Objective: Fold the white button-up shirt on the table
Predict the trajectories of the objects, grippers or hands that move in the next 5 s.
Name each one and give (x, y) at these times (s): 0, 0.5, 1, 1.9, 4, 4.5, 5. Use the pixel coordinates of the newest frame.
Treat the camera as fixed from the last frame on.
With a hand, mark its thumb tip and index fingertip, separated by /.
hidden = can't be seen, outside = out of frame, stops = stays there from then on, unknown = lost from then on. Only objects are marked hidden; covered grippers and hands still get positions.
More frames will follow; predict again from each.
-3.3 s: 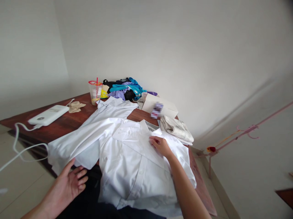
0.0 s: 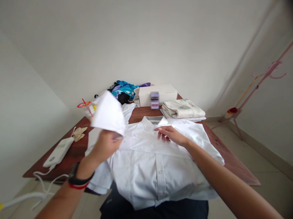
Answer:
white button-up shirt: (156, 158) (156, 159) (155, 160) (154, 158) (152, 156) (150, 154) (149, 153)
left hand: (122, 135)/(123, 133) (154, 178)/(159, 161) (152, 168)/(150, 153) (103, 155)/(105, 155) (110, 127)/(111, 129) (113, 139)/(112, 130) (108, 159)/(113, 154)
right hand: (159, 129)/(154, 132) (159, 131)/(158, 131) (166, 122)/(166, 121) (175, 117)/(174, 116) (184, 118)/(182, 114) unknown

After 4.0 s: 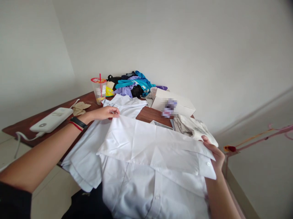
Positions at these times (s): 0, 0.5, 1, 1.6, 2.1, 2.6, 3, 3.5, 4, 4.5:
left hand: (119, 116)/(118, 118) (117, 130)/(118, 119) (106, 151)/(112, 147) (99, 156)/(113, 148) (125, 151)/(135, 138) (136, 144)/(140, 134) (131, 140)/(133, 129) (144, 148)/(148, 135) (153, 148)/(160, 138) (150, 149)/(156, 139)

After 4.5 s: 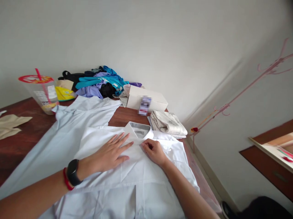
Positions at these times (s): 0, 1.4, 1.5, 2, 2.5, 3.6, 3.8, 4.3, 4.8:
left hand: (128, 157)/(133, 144) (128, 157)/(133, 144) (127, 157)/(133, 144) (127, 157)/(133, 144) (127, 157)/(133, 144) (128, 157)/(133, 143) (128, 157)/(134, 144) (127, 152)/(132, 140) (124, 145)/(126, 133)
right hand: (143, 144)/(143, 149) (143, 147)/(143, 151) (143, 147)/(143, 151) (142, 147)/(143, 150) (143, 148)/(143, 150) (143, 147)/(144, 151) (143, 147)/(145, 151) (144, 146)/(145, 149) (148, 141)/(148, 144)

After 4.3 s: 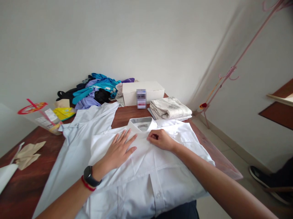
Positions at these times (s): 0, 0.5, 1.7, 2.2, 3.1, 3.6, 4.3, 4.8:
left hand: (134, 147)/(136, 135) (130, 142)/(130, 131) stops
right hand: (149, 138)/(151, 141) (150, 132)/(153, 135) stops

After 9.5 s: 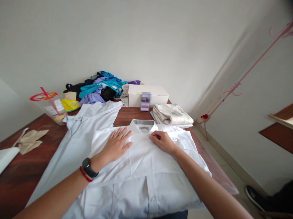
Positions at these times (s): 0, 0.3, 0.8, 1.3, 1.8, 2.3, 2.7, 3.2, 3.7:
right hand: (151, 137)/(152, 140) (151, 137)/(152, 140) (151, 137)/(151, 140) (151, 137)/(151, 139) (151, 136)/(150, 136) (151, 138)/(150, 141) (149, 142)/(146, 140) stops

